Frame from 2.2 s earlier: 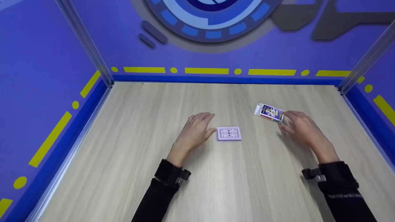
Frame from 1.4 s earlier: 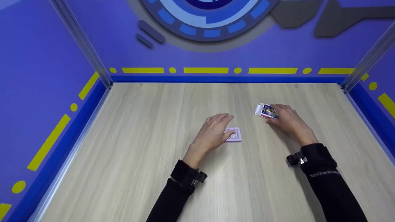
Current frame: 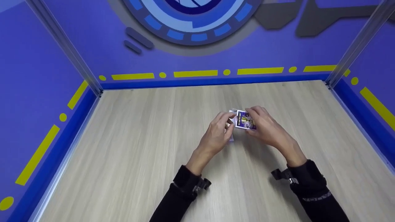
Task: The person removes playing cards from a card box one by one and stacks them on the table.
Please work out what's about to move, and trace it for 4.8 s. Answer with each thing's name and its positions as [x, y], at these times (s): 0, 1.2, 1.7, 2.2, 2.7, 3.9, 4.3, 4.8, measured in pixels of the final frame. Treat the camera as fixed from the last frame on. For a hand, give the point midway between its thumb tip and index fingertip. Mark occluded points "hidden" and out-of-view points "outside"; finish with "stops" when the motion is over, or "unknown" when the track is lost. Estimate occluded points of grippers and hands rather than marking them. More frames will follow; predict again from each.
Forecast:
left hand: [237, 122] [234, 120] [233, 122] [232, 122] [227, 118] [224, 118] [231, 124] [231, 128]

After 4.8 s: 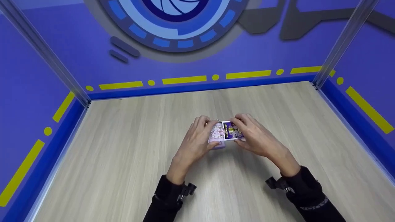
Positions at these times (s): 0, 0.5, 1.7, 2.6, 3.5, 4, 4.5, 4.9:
purple playing card box: [233, 130] [244, 124] [248, 122] [247, 124] [244, 126] [239, 128] stops
pink-backed playing card: [215, 131] [209, 124] [215, 139] stops
left hand: [220, 135] [206, 128] [212, 143] [212, 144] [217, 130] [226, 132] [227, 131] [229, 130]
right hand: [235, 132] [244, 127] [249, 126] [247, 128] [245, 129] [240, 131] [240, 136] [241, 134]

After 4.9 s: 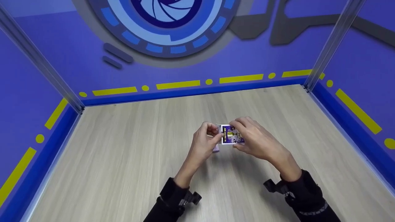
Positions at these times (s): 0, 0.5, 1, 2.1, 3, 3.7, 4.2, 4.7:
purple playing card box: [232, 134] [233, 133] [240, 128] [248, 122] [248, 124] [248, 124] [250, 124] [254, 123]
pink-backed playing card: hidden [218, 131] [222, 126] [206, 120] [207, 138] [210, 144] stops
left hand: [222, 134] [221, 131] [218, 125] [208, 126] [209, 142] [210, 149] stops
right hand: [234, 138] [235, 136] [240, 131] [250, 126] [250, 128] [249, 128] [252, 128] [255, 127]

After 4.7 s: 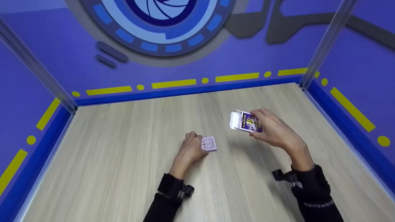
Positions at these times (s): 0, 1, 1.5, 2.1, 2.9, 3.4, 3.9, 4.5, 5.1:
purple playing card box: [250, 122] [245, 131] [241, 137] [239, 137] [242, 135] [244, 133] [245, 130] [246, 130] [249, 128]
pink-backed playing card: [208, 143] [197, 145] [197, 145] [197, 145] [197, 145] [197, 145] [197, 145] [197, 145] hidden
pink-backed playing card: hidden hidden hidden hidden [226, 135] [221, 133] [202, 127] [205, 127] [206, 135]
left hand: [207, 148] [231, 134] [232, 137] [231, 140] [226, 135] [217, 129] [202, 125] [209, 130] [207, 141]
right hand: [251, 126] [247, 135] [244, 140] [243, 141] [244, 138] [245, 136] [248, 135] [248, 134] [251, 133]

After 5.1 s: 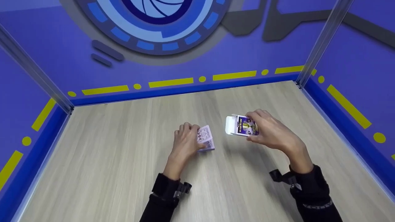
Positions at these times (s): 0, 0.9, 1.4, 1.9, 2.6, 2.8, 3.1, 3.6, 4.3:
pink-backed playing card: [204, 134] [207, 142] [208, 141] [208, 142] [193, 143] stops
left hand: [205, 139] [207, 147] [207, 146] [207, 146] [217, 126] [225, 125] [231, 127] [231, 128] [228, 126]

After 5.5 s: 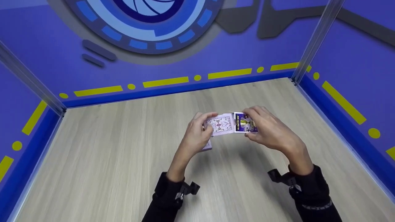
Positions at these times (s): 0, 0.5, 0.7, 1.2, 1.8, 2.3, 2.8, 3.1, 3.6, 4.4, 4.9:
purple playing card box: [245, 123] [245, 123] [247, 122] [253, 121] [253, 122] [252, 122] [252, 122] [252, 122] [251, 122] [234, 129] [231, 132]
pink-backed playing card: [220, 125] [221, 125] [214, 126] [197, 132] [202, 141] [203, 143] [205, 143] [204, 143] [190, 148] stops
left hand: [216, 123] [223, 129] [217, 128] [201, 133] [200, 142] [202, 146] [201, 147] [201, 146] [209, 127] [223, 131] [221, 134]
right hand: [245, 127] [245, 127] [249, 126] [255, 125] [255, 126] [254, 127] [254, 127] [254, 127] [253, 125] [236, 133] [233, 134]

